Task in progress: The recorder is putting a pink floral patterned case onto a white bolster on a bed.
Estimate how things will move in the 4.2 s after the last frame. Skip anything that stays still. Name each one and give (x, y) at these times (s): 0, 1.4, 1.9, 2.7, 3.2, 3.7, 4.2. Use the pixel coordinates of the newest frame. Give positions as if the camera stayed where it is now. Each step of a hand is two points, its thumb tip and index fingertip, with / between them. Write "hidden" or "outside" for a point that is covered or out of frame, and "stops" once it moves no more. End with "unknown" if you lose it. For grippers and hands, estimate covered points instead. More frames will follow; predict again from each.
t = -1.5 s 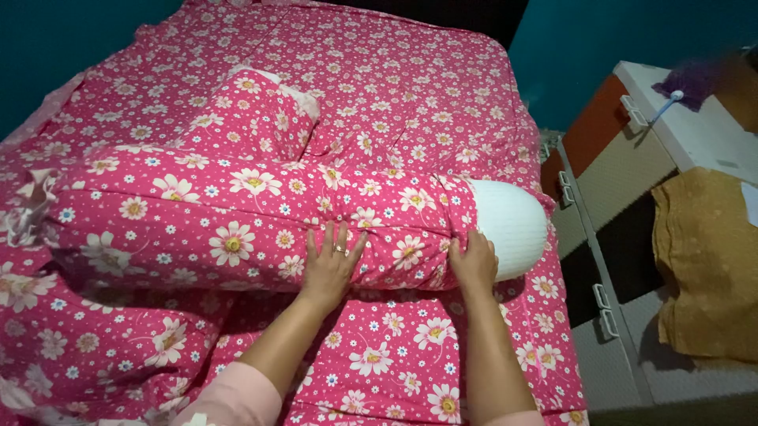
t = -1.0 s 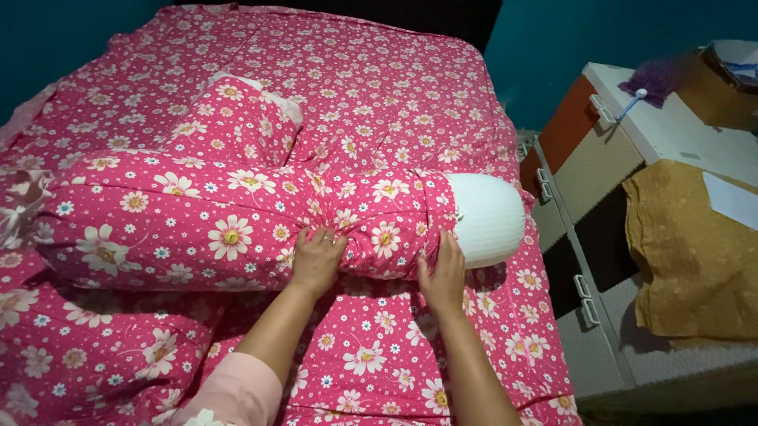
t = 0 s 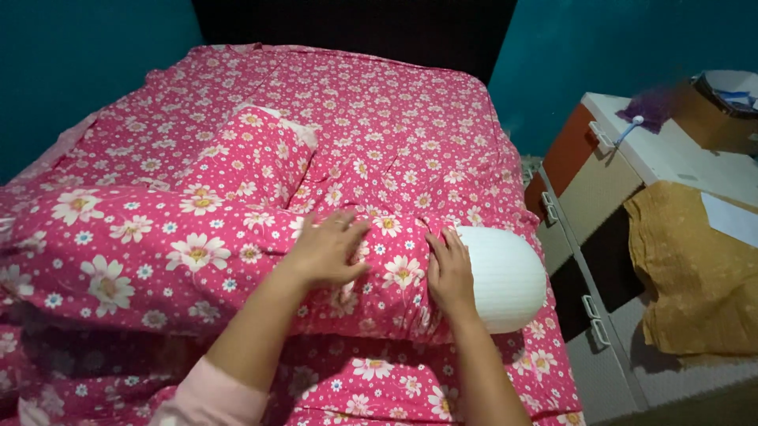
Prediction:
pink floral bolster case: (231, 260) (252, 277) (255, 272) (254, 266) (252, 265) (249, 260) (256, 263)
left hand: (370, 268)/(368, 220) (397, 287)/(387, 244) (400, 293)/(396, 252) (392, 269)/(384, 235) (393, 268)/(385, 233) (398, 302)/(402, 258) (400, 288)/(394, 244)
right hand: (433, 255)/(431, 234) (457, 249)/(468, 239) (455, 247)/(466, 242) (438, 285)/(455, 282) (430, 289)/(440, 285) (443, 279)/(449, 273) (438, 274)/(449, 272)

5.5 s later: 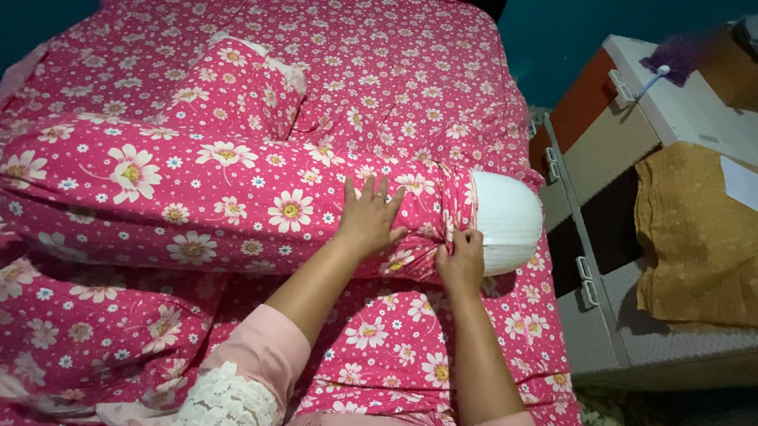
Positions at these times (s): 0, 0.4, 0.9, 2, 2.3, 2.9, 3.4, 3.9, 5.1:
pink floral bolster case: (249, 204) (261, 201) (265, 200) (275, 195) (279, 190) (286, 195) (282, 195) (289, 194) (290, 185)
white bolster: (509, 220) (513, 223) (512, 219) (534, 241) (531, 242) (536, 232) (526, 236) (529, 240) (526, 224)
left hand: (407, 229)/(402, 184) (403, 274)/(422, 218) (377, 241)/(397, 218) (413, 234)/(418, 182) (421, 225)/(414, 181) (415, 220)/(405, 185) (416, 224)/(406, 187) (427, 243)/(435, 202) (416, 256)/(421, 190)
right hand: (443, 246)/(454, 229) (458, 240)/(463, 233) (447, 240)/(458, 233) (464, 199)/(473, 199) (463, 201)/(470, 199) (479, 226)/(480, 225) (444, 239)/(456, 233) (462, 238)/(471, 230) (452, 249)/(468, 250)

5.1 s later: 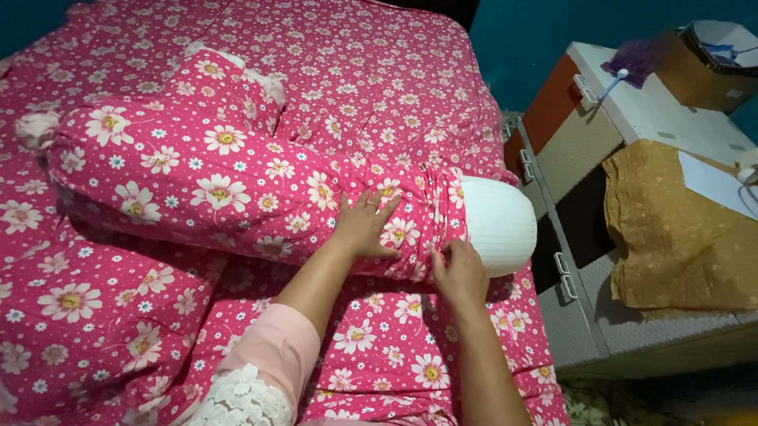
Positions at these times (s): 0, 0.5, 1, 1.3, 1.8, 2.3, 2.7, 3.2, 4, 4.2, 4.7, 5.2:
pink floral bolster case: (267, 196) (262, 194) (266, 197) (262, 201) (261, 215) (243, 221) (241, 237) (248, 243) (249, 244) (243, 252) stops
white bolster: (501, 224) (498, 224) (504, 223) (501, 223) (507, 242) (512, 256) (521, 257) (522, 273) (526, 275) (535, 274) (534, 283) (524, 287)
left hand: (397, 261)/(399, 195) (396, 258)/(398, 193) (395, 265)/(400, 196) (389, 273)/(395, 205) (390, 305)/(396, 237) (404, 195)/(393, 165) (387, 234)/(370, 197) (397, 247)/(385, 207) (418, 234)/(399, 200) (413, 247)/(396, 207) (413, 261)/(399, 217) (415, 267)/(414, 231)
right hand: (432, 252)/(447, 252) (423, 244)/(434, 237) (454, 250)/(464, 243) (443, 252)/(459, 247) (429, 212)/(439, 187) (441, 255)/(446, 227) (443, 233)/(463, 219) (464, 242)/(478, 234) (466, 252)/(480, 242) (465, 244)/(485, 234) (462, 235)/(472, 222) (472, 233)/(475, 235)

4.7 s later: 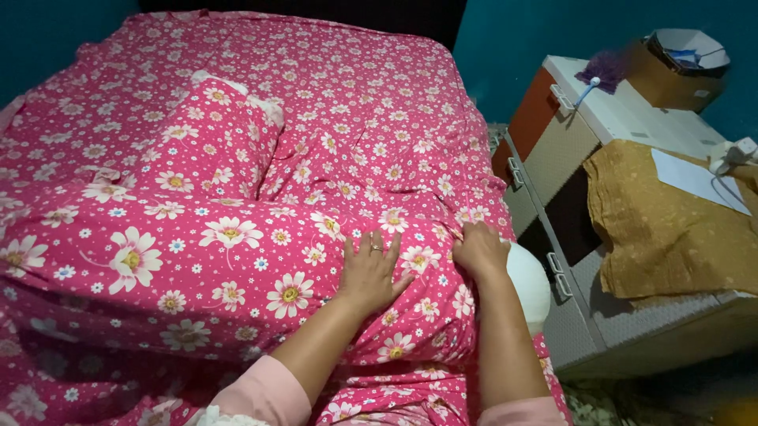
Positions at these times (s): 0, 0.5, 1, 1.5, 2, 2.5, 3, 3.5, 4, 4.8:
pink floral bolster case: (243, 279) (242, 278) (254, 275) (264, 239) (280, 215) (282, 210) (279, 216) (228, 279) (223, 264) (231, 279)
white bolster: (529, 288) (521, 292) (523, 294) (519, 255) (517, 236) (504, 223) (519, 234) (501, 225) (486, 225) (484, 222)
left hand: (410, 273)/(394, 231) (412, 278)/(409, 243) (410, 331)/(409, 276) (407, 240)/(390, 204) (396, 224)/(392, 192) (362, 251)/(352, 199) (345, 241)/(348, 235) (327, 246)/(314, 228) (380, 232)/(369, 188) (377, 248)/(367, 213)
right hand: (457, 245)/(466, 231) (466, 242)/(470, 244) (459, 235)/(468, 232) (464, 247)/(464, 238) (431, 247)/(443, 221) (422, 222)/(430, 199) (436, 237)/(444, 212) (420, 218)/(419, 196) (398, 223)/(401, 201) (445, 221)/(441, 203)

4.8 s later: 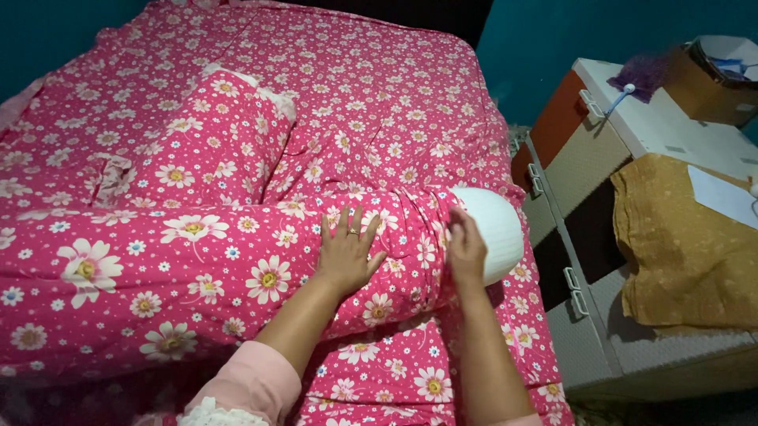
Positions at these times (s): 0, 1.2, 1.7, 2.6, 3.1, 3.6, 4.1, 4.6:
pink floral bolster case: (237, 275) (229, 277) (230, 273) (237, 258) (239, 256) (238, 253) (236, 250) (232, 245)
white bolster: (496, 231) (505, 246) (502, 236) (489, 217) (485, 220) (489, 221) (485, 221) (480, 221)
left hand: (384, 251)/(376, 215) (405, 287)/(407, 251) (398, 312)/(397, 249) (389, 270)/(380, 213) (393, 271)/(380, 213) (399, 271)/(407, 226) (374, 280)/(394, 242) (369, 259)/(383, 236)
right hand: (456, 227)/(452, 208) (458, 222)/(464, 219) (449, 219)/(456, 214) (431, 258)/(452, 239) (421, 252)/(434, 240) (444, 248)/(452, 236) (441, 246)/(448, 234) (419, 263)/(440, 242)

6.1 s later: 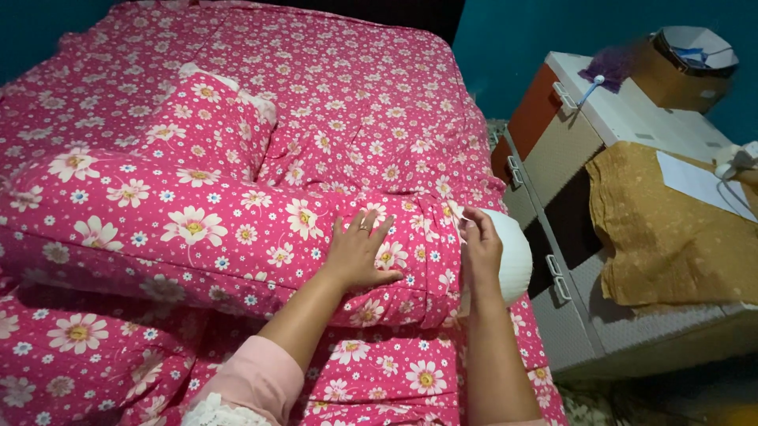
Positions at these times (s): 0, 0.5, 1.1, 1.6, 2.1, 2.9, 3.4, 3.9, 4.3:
pink floral bolster case: (243, 243) (245, 250) (246, 241) (246, 231) (250, 223) (253, 220) (258, 225) stops
white bolster: (514, 256) (503, 257) (500, 266) (502, 255) (506, 238) (499, 241) stops
left hand: (402, 279)/(390, 218) (405, 284)/(386, 225) (417, 289)/(412, 232) (392, 278)/(388, 220) (400, 237)/(380, 193) (408, 240)/(405, 206) (392, 271)/(389, 230) (340, 268)/(355, 218) (338, 267)/(340, 245)
right hand: (471, 221)/(466, 207) (420, 258)/(448, 237) (442, 257)/(452, 248) (441, 230)/(454, 224) (448, 238)/(460, 230) (450, 245)/(459, 237) (450, 245)/(462, 239) (443, 255)/(459, 230) (427, 278)/(446, 250)

